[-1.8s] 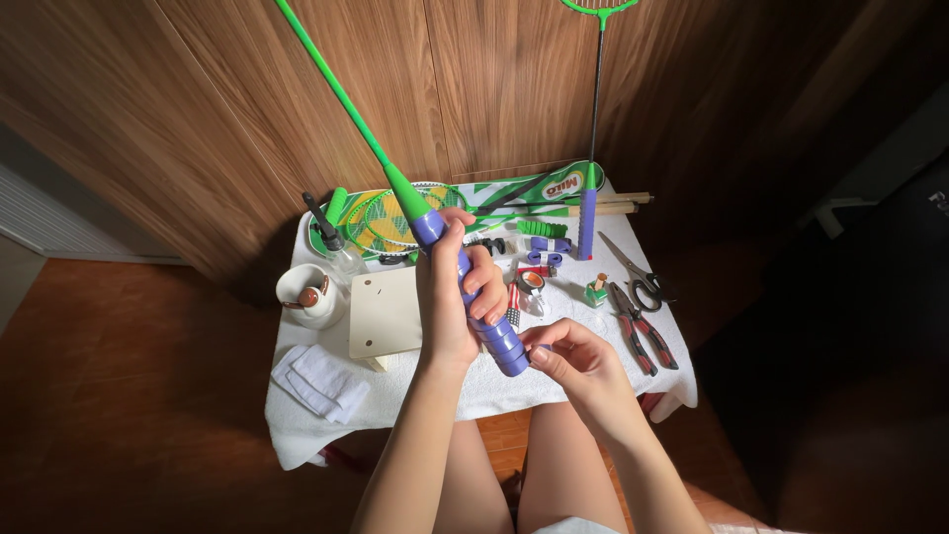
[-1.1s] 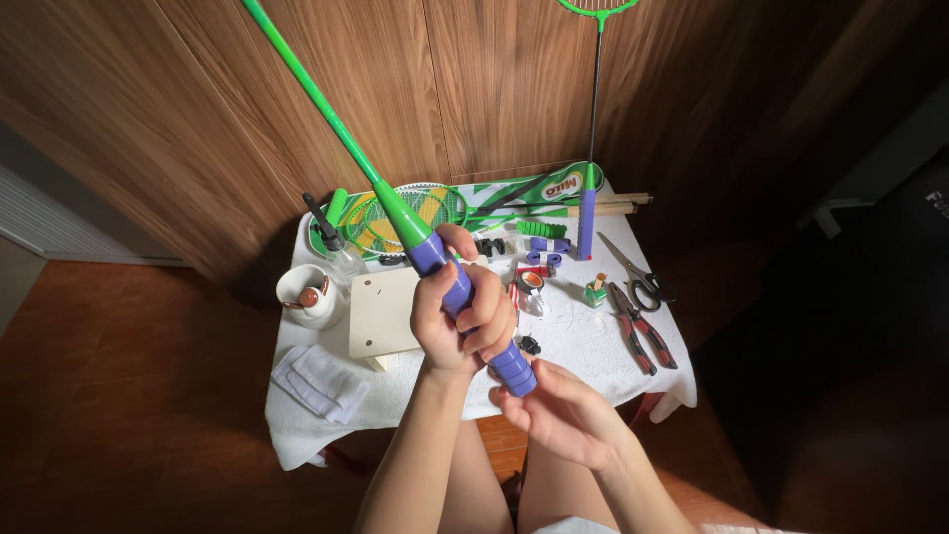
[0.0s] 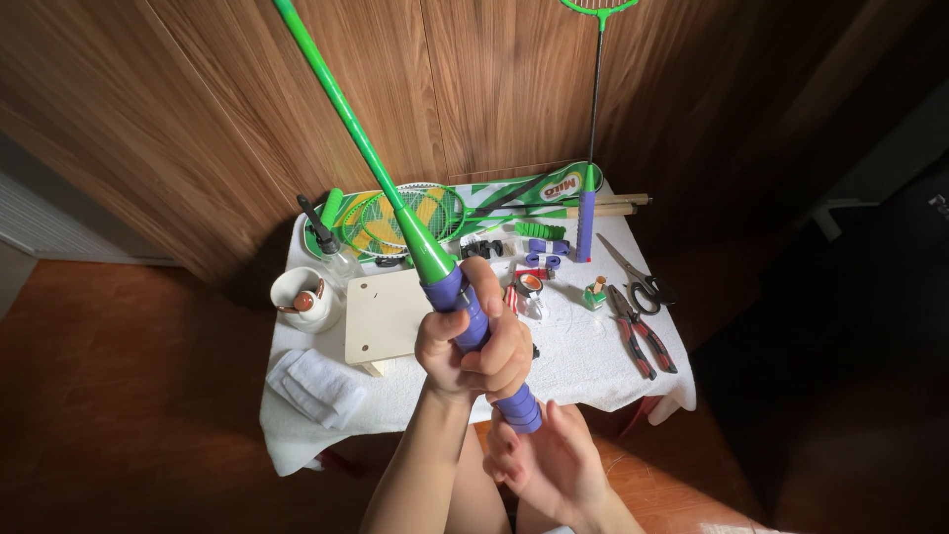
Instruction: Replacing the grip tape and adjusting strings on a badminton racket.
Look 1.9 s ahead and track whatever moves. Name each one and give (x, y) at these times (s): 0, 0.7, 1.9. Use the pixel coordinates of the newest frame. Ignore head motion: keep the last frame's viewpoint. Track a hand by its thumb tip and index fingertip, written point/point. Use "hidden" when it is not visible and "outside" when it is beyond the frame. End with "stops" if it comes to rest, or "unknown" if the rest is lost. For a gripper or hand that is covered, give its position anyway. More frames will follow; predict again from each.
green badminton racket with purple grip: (378, 171) (407, 183) (469, 191)
left hand: (453, 318)/(485, 313) (472, 329)/(502, 325) (539, 293)/(528, 243)
right hand: (553, 401)/(507, 422) (562, 396)/(495, 408) (553, 391)/(521, 392)

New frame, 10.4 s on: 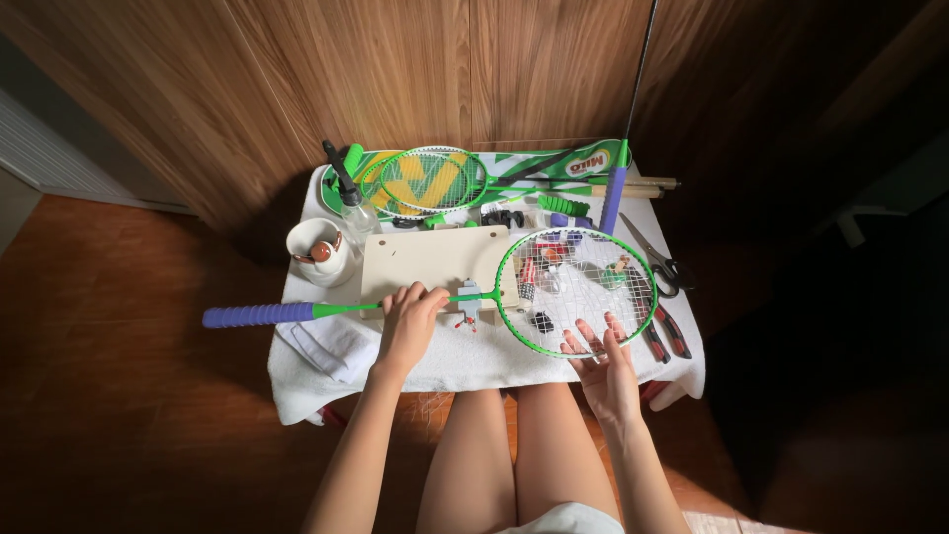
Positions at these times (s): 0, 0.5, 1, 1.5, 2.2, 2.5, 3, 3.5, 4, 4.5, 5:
right hand: (611, 333)/(606, 316) (612, 338)/(602, 322) (516, 374)/(509, 358) (466, 372)/(476, 332) (459, 372)/(465, 317) (465, 369)/(484, 320) (471, 317)/(448, 328) (487, 321)/(473, 342) (473, 313)/(451, 338) (483, 315)/(452, 315) (478, 318)/(459, 320)

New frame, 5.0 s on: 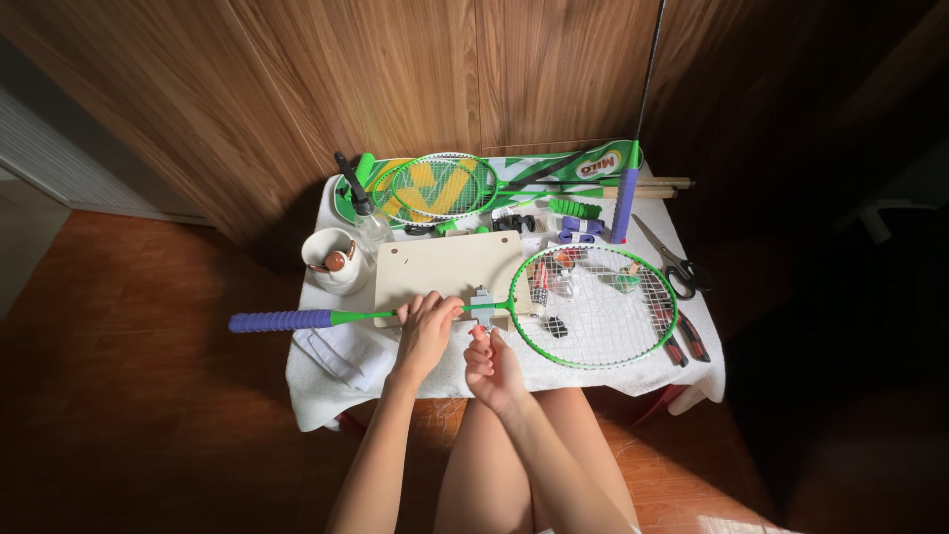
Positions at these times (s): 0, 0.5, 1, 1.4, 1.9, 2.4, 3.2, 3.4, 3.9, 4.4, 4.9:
green badminton racket with purple grip: (469, 307) (468, 308) (479, 307) (481, 307) (479, 307) (496, 311) (505, 301) (505, 300) (474, 307) stops
left hand: (455, 313)/(460, 308) (466, 309)/(459, 309) (473, 303)/(466, 316) (472, 300)/(468, 314) (472, 300)/(467, 318) (494, 287)/(483, 292) (509, 283)/(495, 304) (509, 283)/(495, 303) (521, 343)/(510, 338) (526, 348)/(531, 344) (516, 344)/(528, 344)
right hand: (491, 326)/(472, 328) (491, 343)/(494, 356) (478, 327)/(493, 357) (481, 326)/(488, 355) (487, 322)/(473, 350) (684, 341)/(663, 340) (673, 297)/(657, 306) (678, 297)/(656, 306) (635, 392)/(617, 387) (676, 364)/(664, 349) (670, 347)/(678, 329)

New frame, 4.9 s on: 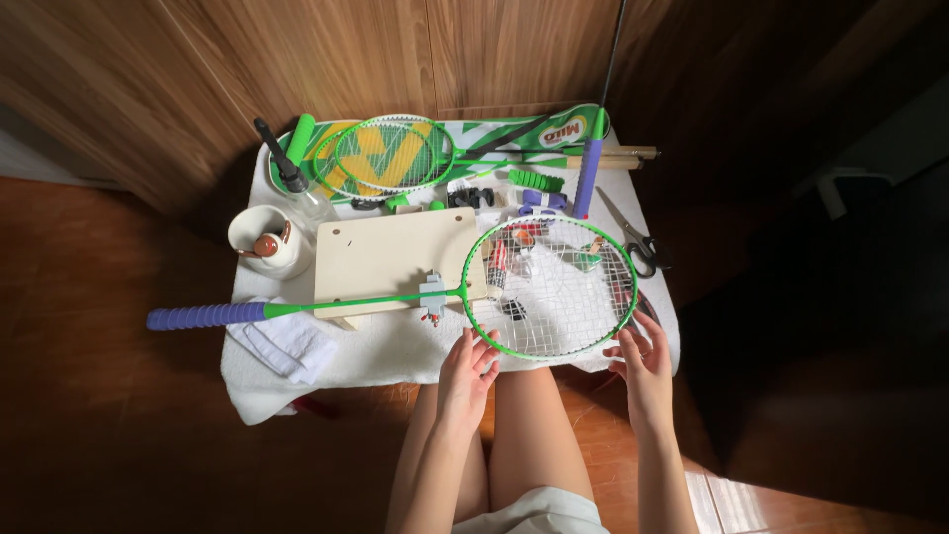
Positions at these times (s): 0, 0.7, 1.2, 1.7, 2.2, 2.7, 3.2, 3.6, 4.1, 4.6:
loose white racket string: hidden (542, 357) (544, 356) (547, 354) (548, 355) (655, 344) (565, 354) (550, 353) stops
left hand: (465, 333)/(479, 331) (469, 332)/(473, 338) (471, 333)/(478, 341) (488, 341)/(482, 339) (486, 341)/(481, 336) (488, 342)/(481, 338) (474, 340)/(478, 337) (478, 344)/(482, 343) stops
right hand: (622, 334)/(631, 314) (630, 334)/(629, 317) (635, 314)/(627, 325) (632, 317)/(627, 322) (633, 322)/(628, 318) (816, 403)/(845, 405) (712, 358)/(695, 344) (638, 315)/(632, 317) (628, 324)/(633, 309) (630, 323)/(635, 309)

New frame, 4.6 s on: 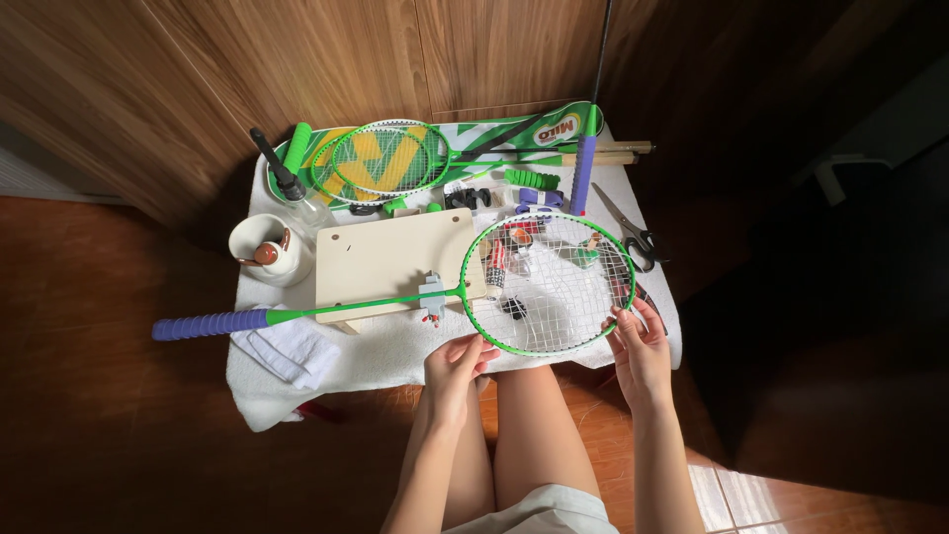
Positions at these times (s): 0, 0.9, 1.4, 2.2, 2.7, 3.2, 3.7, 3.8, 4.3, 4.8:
loose white racket string: (543, 349) (541, 348) (540, 348) (537, 348) (536, 348) (531, 347) (536, 347) (531, 344) (531, 346) (463, 362)
left hand: (478, 340)/(486, 338) (484, 342)/(485, 343) (475, 337)/(479, 340) (462, 339)/(473, 344) (459, 345)/(469, 349) (458, 346)/(462, 351) (466, 333)/(477, 350) (453, 346)/(462, 357) (461, 331)/(476, 341) (356, 383)/(372, 380)
right hand: (625, 315)/(630, 301) (623, 316)/(632, 301) (624, 313)/(634, 311) (624, 312)/(646, 288) (620, 308)/(632, 290) stops

